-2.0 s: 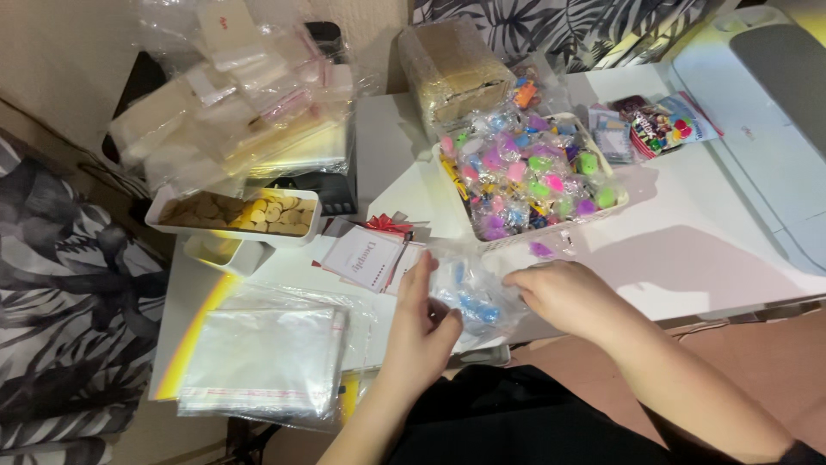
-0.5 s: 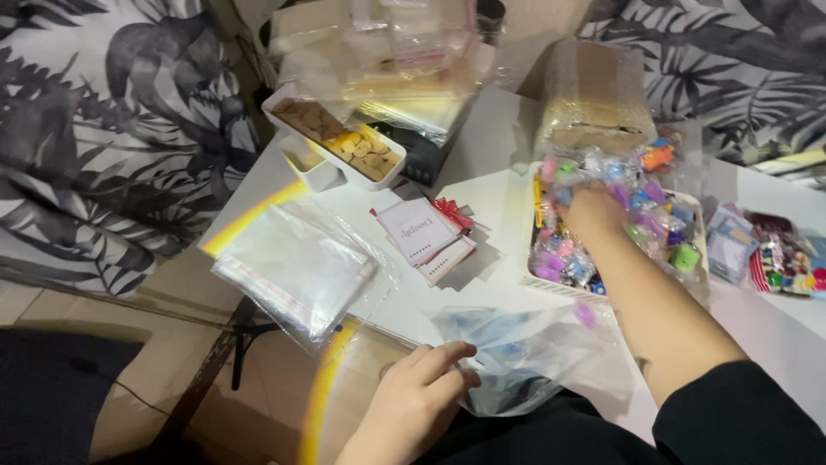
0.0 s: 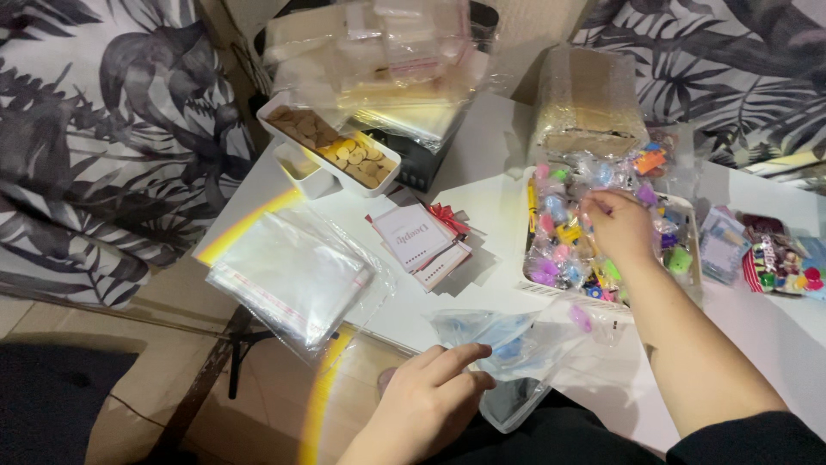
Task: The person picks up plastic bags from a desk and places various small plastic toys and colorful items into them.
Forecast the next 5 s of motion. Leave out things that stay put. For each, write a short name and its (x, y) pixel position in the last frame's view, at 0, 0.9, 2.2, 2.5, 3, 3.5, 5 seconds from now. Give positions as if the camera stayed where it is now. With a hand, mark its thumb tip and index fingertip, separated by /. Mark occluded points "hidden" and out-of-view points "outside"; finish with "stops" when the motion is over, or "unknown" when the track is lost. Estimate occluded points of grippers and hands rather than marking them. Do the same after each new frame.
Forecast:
left hand: (479, 377)/(485, 385) (486, 388)/(494, 390) (494, 373)/(503, 375) (495, 373)/(504, 375) (488, 374)/(498, 376) (487, 402)/(496, 404) (460, 369)/(480, 367)
right hand: (587, 202)/(585, 197) (625, 228)/(633, 207) (579, 269)/(578, 276) (589, 251)/(591, 256) (623, 226)/(627, 218) (546, 260)/(547, 252) (620, 188)/(624, 177)

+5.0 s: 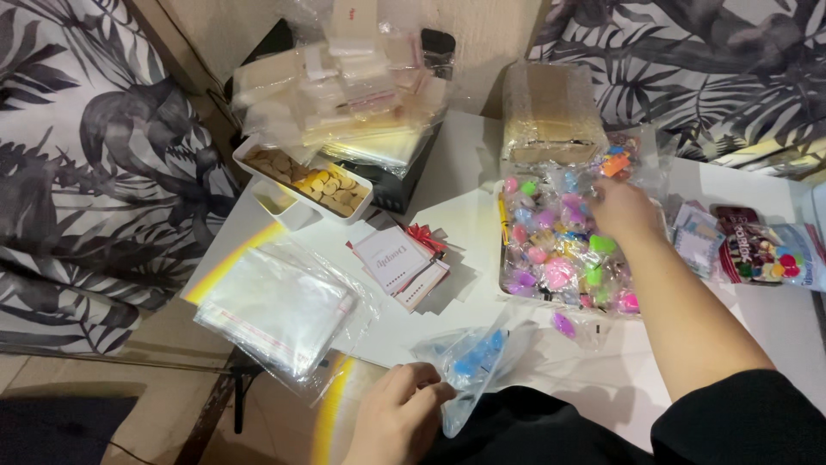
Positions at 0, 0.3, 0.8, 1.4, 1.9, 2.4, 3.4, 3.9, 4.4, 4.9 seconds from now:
clear plastic bag of blue toys: (474, 364) (471, 365) (468, 371) (470, 372) (477, 374) (485, 335) (509, 365) (498, 353) (495, 361) (494, 348)
wrapped blue toy: (596, 192) (593, 200) (587, 194) (534, 331) (494, 355) hidden hidden hidden hidden hidden
left hand: (433, 393)/(451, 390) (428, 393)/(444, 389) (423, 389)/(438, 391) (444, 378)/(458, 382) (445, 375)/(457, 379) (407, 355)/(427, 358) (470, 421)/(477, 417) (440, 354)/(452, 318) (425, 384)/(435, 328) (431, 380)/(438, 319)
right hand: (588, 197)/(592, 186) (583, 210)/(584, 192) (578, 204)/(578, 194) (514, 363)/(511, 360) (480, 376)/(458, 324) (562, 326)/(549, 324) (547, 381)/(549, 375) (544, 382)/(538, 349) (529, 210)/(527, 216) (533, 217)/(529, 217)

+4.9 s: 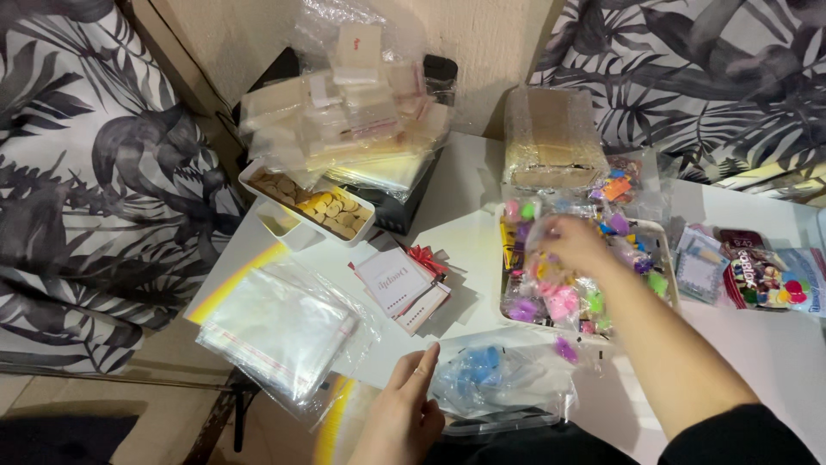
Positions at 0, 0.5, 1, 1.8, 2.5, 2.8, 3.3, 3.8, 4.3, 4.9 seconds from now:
clear plastic bag of blue toys: (493, 378) (484, 378) (491, 380) (478, 387) (481, 388) (474, 395) (481, 372) (486, 368) (501, 377) (486, 376)
bunch of wrapped light blue toys: hidden (548, 208) (589, 231) (551, 225) (561, 265) (482, 378) hidden hidden hidden hidden
wrapped purple toy: (565, 350) (565, 350) (565, 350) (565, 350) (565, 350) (566, 350) (567, 351) (568, 351) (579, 377) (634, 310)
wrapped pink toy: hidden hidden hidden hidden (624, 372) (624, 372) (624, 372) (630, 369) (622, 369) (646, 302)
left hand: (429, 410)/(437, 347) (422, 417)/(429, 353) (432, 412)/(444, 352) (418, 432)/(427, 371) (433, 425)/(438, 357) (444, 420)/(450, 350) (428, 400)/(432, 334) (429, 392)/(434, 327) (445, 393)/(457, 328) (440, 398)/(447, 333)
right hand: (532, 243)/(529, 243) (544, 217)/(549, 218) (593, 232)/(591, 232) (549, 235)/(555, 232) (576, 275)/(566, 267) (499, 387)/(483, 367) (571, 363)/(528, 307) (555, 377)/(583, 344) (573, 381)/(575, 389) (660, 321)/(655, 313)

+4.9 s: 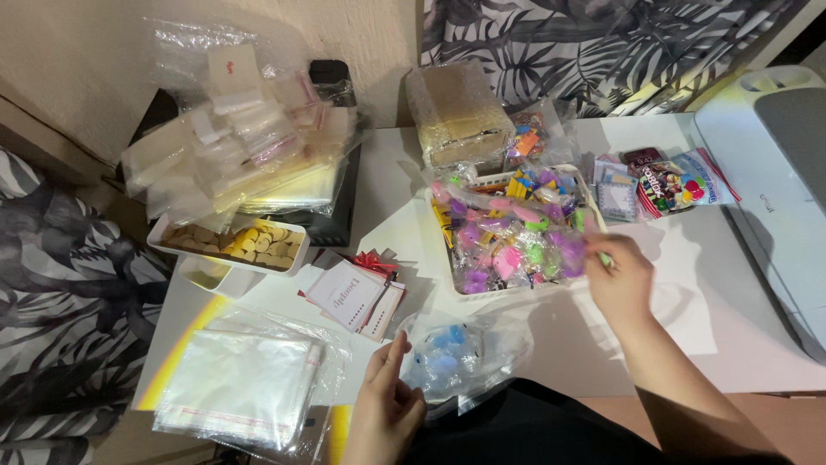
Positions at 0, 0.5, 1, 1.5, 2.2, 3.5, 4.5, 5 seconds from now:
white basket of colorful toys: (516, 232) (524, 235) (526, 258) (527, 271) stops
wrapped blue toy: hidden hidden hidden hidden (590, 242) (618, 226) (610, 235) (493, 375)
left hand: (418, 396)/(406, 331) (401, 409)/(387, 345) (415, 405)/(405, 339) (423, 398)/(410, 333) (441, 404)/(421, 342) (451, 409)/(433, 349) (451, 400)/(428, 339) (446, 418)/(424, 346)
right hand: (593, 255)/(587, 249) (520, 296)/(528, 285) (515, 341)/(509, 326) (591, 249)/(600, 231) (612, 236)/(605, 230) (627, 220)/(622, 226) (620, 237)/(599, 224) (508, 378)/(479, 376)

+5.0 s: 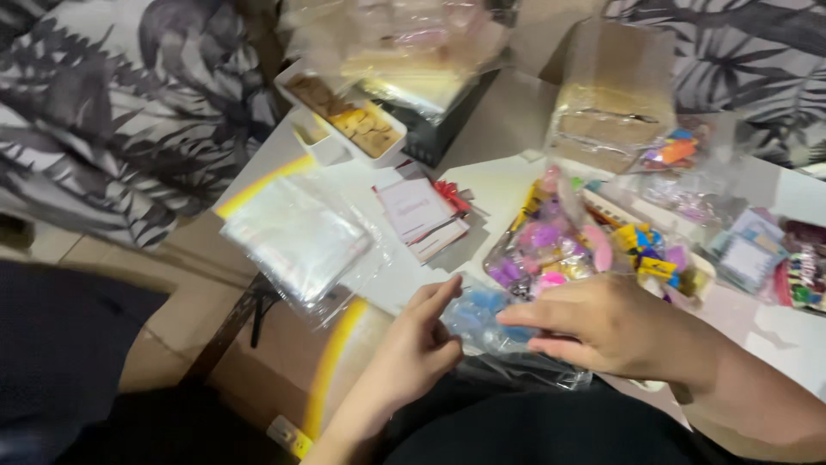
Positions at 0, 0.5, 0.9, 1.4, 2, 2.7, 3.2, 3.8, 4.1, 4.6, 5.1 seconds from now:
clear plastic bag of blue toys: (493, 325) (463, 327) (462, 314) stops
white basket of colorful toys: (594, 265) (594, 265) (594, 265) (575, 266) (595, 281) stops
wrapped pale pink and teal toys: hidden hidden hidden hidden hidden hidden (698, 215) (602, 274) hidden hidden hidden
left hand: (452, 346)/(465, 277) (434, 327)/(442, 267) (395, 314)/(410, 254) (414, 314)/(417, 264) (423, 310)/(432, 261) (422, 322)/(434, 274) (421, 326)/(433, 280) (386, 324)/(399, 278) (371, 316)/(383, 270) (379, 318)/(395, 289) (447, 375)/(440, 318)
right hand: (531, 342)/(505, 324) (434, 327)/(437, 306) (603, 148)/(600, 149) (554, 157)/(559, 157) (636, 230)/(618, 225) (663, 252)/(647, 246) (718, 220)/(708, 208) (584, 286)/(603, 244) (546, 309)/(544, 294) (610, 268)/(615, 252) (618, 354)/(634, 314)

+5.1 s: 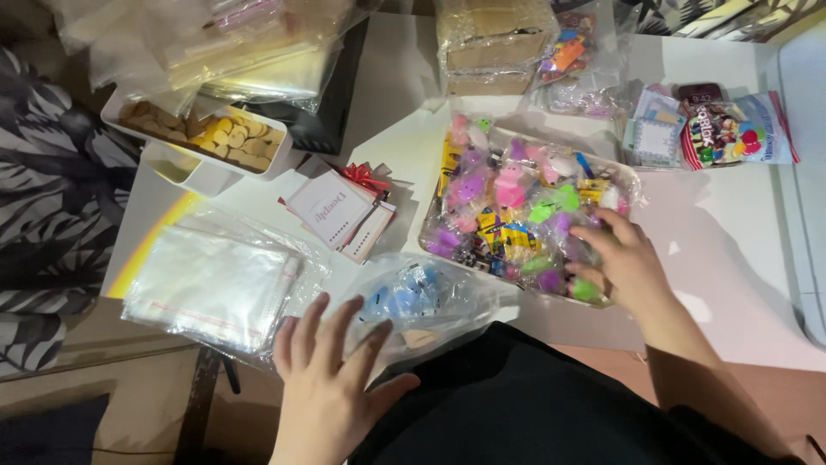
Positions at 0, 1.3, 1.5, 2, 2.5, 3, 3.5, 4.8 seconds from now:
clear plastic bag of blue toys: (419, 302) (411, 302) (410, 302) (411, 304) (414, 306) (413, 304) (399, 299) (410, 307)
wrapped purple toy: hidden hidden hidden hidden (595, 211) (564, 179) hidden (384, 330)
left hand: (416, 379)/(385, 328) (394, 373)/(392, 357) (383, 375)/(386, 358) (378, 381)/(376, 367) (364, 376)/(366, 351) (329, 381)/(379, 337) (333, 343)/(339, 293) (324, 362)/(332, 310)
right hand: (570, 273)/(572, 230) (564, 211)/(579, 178) (573, 202)/(574, 208) (597, 181)/(607, 177) (577, 218)/(592, 211) (544, 201)/(542, 169) (398, 309)/(384, 307) (460, 256)/(454, 248)

